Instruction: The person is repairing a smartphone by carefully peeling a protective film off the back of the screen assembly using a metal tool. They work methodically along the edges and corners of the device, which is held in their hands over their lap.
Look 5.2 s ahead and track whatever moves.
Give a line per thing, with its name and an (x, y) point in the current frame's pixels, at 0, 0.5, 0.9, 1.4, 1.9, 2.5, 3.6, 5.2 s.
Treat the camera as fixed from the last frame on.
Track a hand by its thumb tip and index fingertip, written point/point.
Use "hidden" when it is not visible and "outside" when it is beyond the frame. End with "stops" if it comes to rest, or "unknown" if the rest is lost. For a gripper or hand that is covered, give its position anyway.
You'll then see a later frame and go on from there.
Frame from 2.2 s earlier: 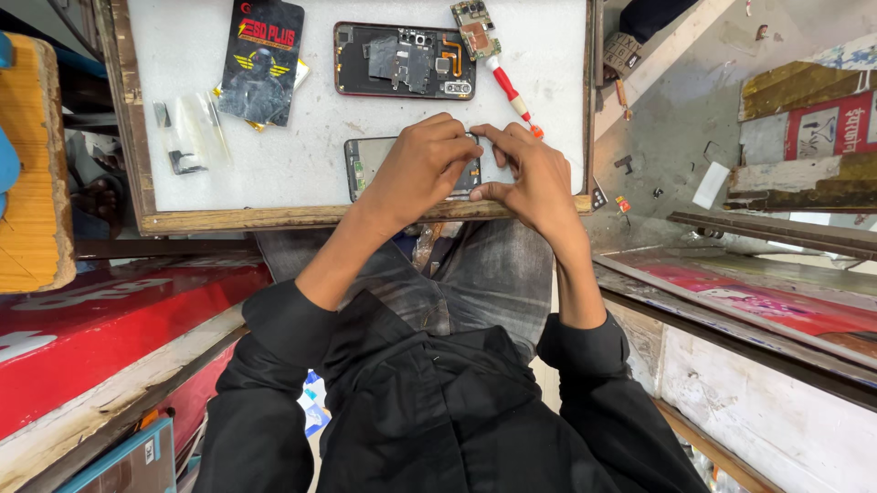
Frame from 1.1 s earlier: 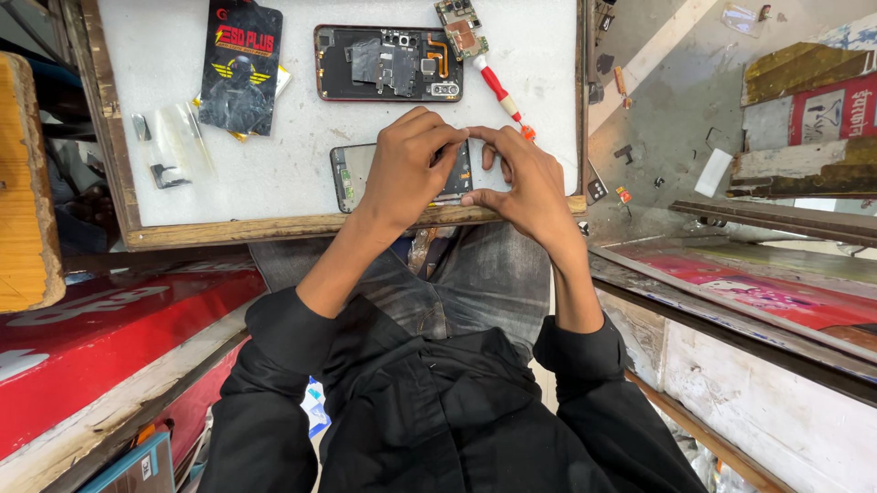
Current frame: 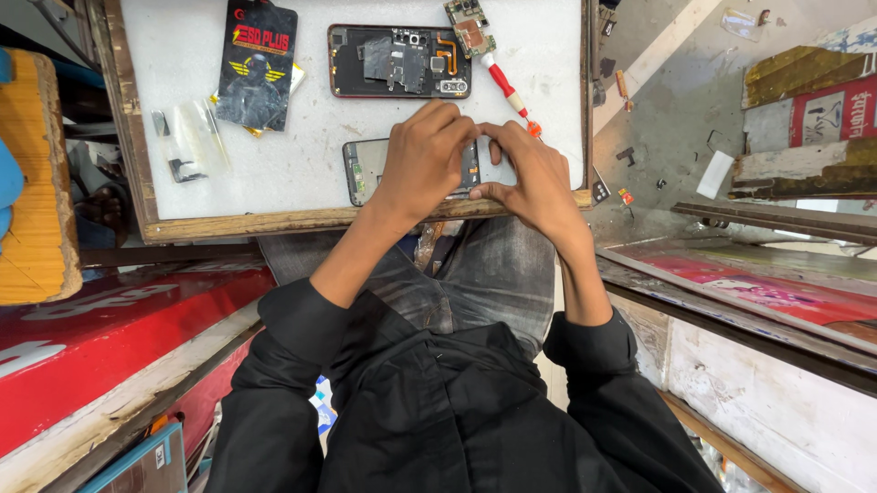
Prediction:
small silver razor blade: hidden hidden hidden hidden hidden (464, 115) (453, 115) (299, 125)
left hand: (459, 142)/(469, 138) (461, 142)/(466, 140) (469, 144)/(471, 139) (462, 137)/(465, 134) (470, 137)/(475, 131) (462, 119)/(458, 108) (455, 112)/(449, 104) (312, 127)/(299, 113)
right hand: (468, 198)/(478, 127) (466, 198)/(478, 129) (469, 198)/(479, 128) (468, 197)/(480, 128) (470, 198)/(479, 128) (475, 140)/(484, 146) (472, 143)/(480, 133) outside

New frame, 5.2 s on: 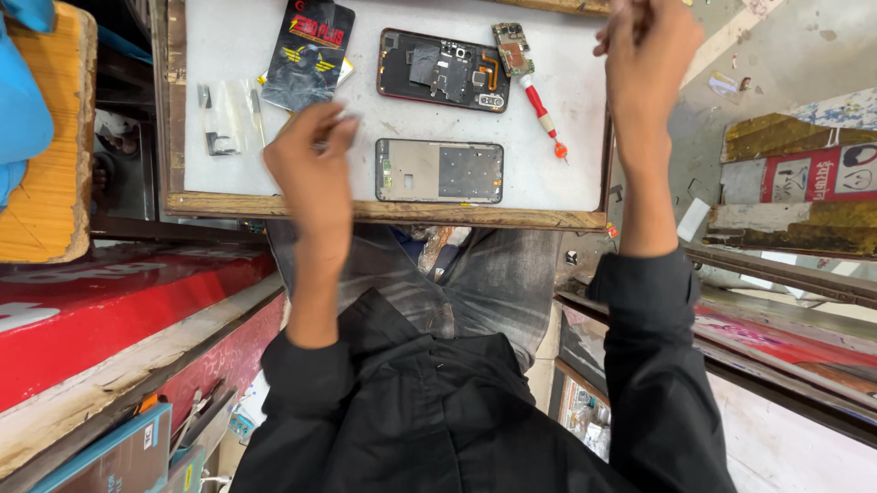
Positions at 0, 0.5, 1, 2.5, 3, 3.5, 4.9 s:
small silver razor blade: (343, 118) (334, 144) (328, 146) hidden hidden hidden hidden
metal tweezers: hidden hidden hidden (342, 164) (367, 164) (377, 167) (341, 169)
left hand: (355, 121)/(344, 106) (324, 144)/(311, 127) (321, 151)/(319, 142) (367, 158)/(367, 155) (395, 159)/(396, 146) (399, 158)/(397, 149) (369, 159)/(364, 155)

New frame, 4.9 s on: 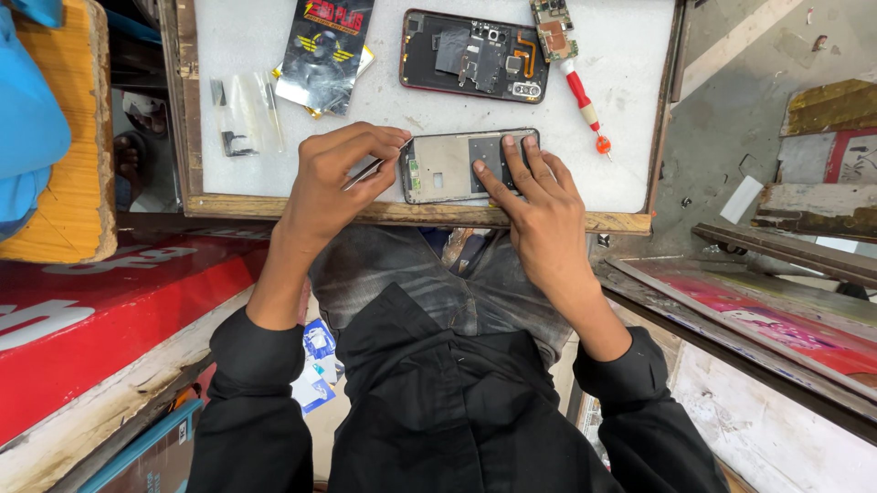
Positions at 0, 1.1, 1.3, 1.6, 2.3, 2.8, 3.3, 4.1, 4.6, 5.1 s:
metal tweezers: (366, 170) (399, 158) (398, 167) (442, 160) (434, 166) (467, 163) (460, 159) (490, 154) stops
left hand: (395, 158)/(390, 155) (429, 154)/(430, 141) (428, 160)/(430, 142) (461, 158)/(466, 140) (462, 160)/(468, 143) (487, 157)/(493, 141) (487, 156)/(487, 142) (518, 155)/(518, 147) (519, 157)/(522, 147) (522, 151)/(519, 140)
right hand: (509, 201)/(477, 161) (512, 207)/(476, 167) (512, 207)/(478, 166) (515, 210)/(480, 168) (509, 207)/(481, 175) (506, 203)/(481, 177) (501, 203)/(495, 170) (528, 202)/(535, 119) stops

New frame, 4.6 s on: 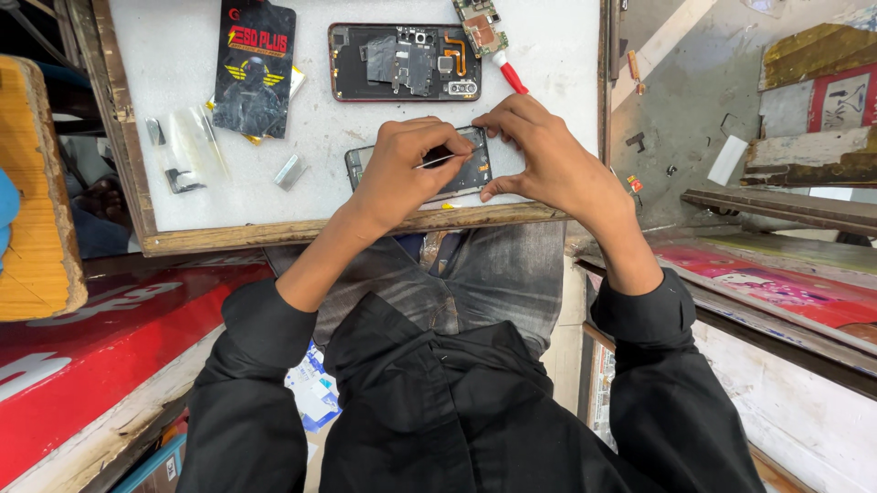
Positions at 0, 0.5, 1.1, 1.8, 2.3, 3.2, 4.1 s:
metal tweezers: (438, 160) (434, 157) (436, 156) (446, 157) (440, 165) (448, 176) (437, 172)
left hand: (463, 159)/(464, 148) (465, 153)/(460, 142) (463, 151)/(458, 142) (467, 152)/(460, 146) (465, 156)/(461, 149) (461, 160)/(450, 158) (450, 165)/(444, 156)

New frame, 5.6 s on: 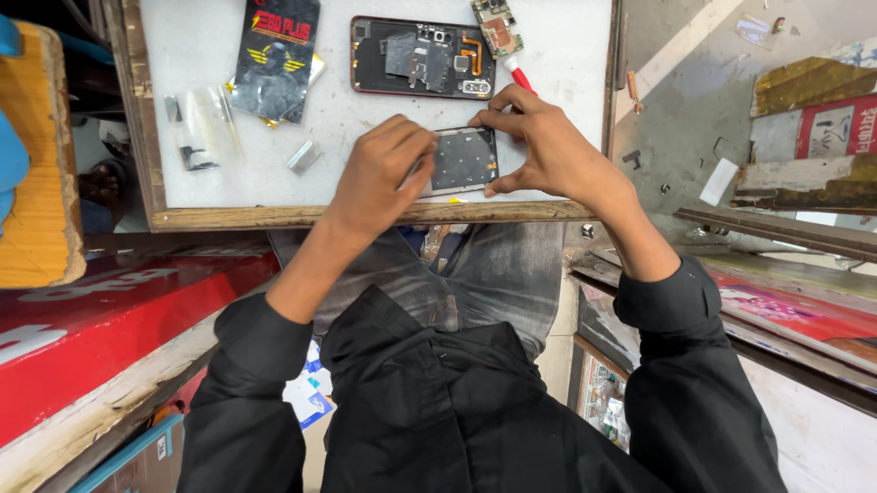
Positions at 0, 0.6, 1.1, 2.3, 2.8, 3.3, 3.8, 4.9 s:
phone screen assembly: (428, 164) (428, 168) (435, 164) (394, 161) stops
small silver razor blade: (304, 156) (304, 156) (304, 156) hidden hidden (335, 107) (336, 107) hidden
metal tweezers: (411, 173) (363, 180) (264, 124) (242, 109) stops
left hand: (429, 161)/(430, 149) (387, 163)/(379, 160) (277, 146)/(261, 147) (331, 121)/(323, 104) (333, 113)/(326, 98) (339, 113)/(330, 96) (338, 111)/(330, 97) (350, 110)/(344, 97)
right hand: (492, 200)/(474, 121) (493, 202)/(472, 125) (491, 201)/(483, 124) (417, 222)/(450, 146) stops

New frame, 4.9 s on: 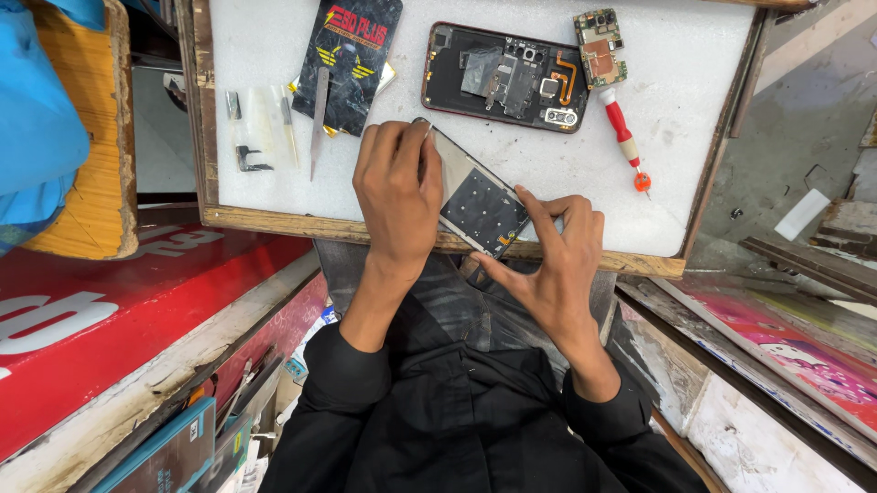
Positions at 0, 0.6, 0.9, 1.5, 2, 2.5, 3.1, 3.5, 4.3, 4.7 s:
left hand: (428, 138)/(424, 124) (420, 135)/(416, 122) (419, 135)/(415, 120) (425, 142)/(422, 125) (429, 143)/(427, 126) (432, 148)/(431, 131) (434, 148)/(433, 133) (447, 156)/(446, 141) (526, 216)/(541, 200) (525, 215)/(536, 201)
right hand: (476, 256)/(523, 189) (476, 256)/(524, 189) (476, 256)/(524, 188) (474, 257)/(520, 191) (473, 258)/(523, 190) (473, 257)/(522, 190) (474, 260)/(523, 192) (475, 261)/(524, 193) (501, 263)/(598, 172) (497, 271)/(569, 183)

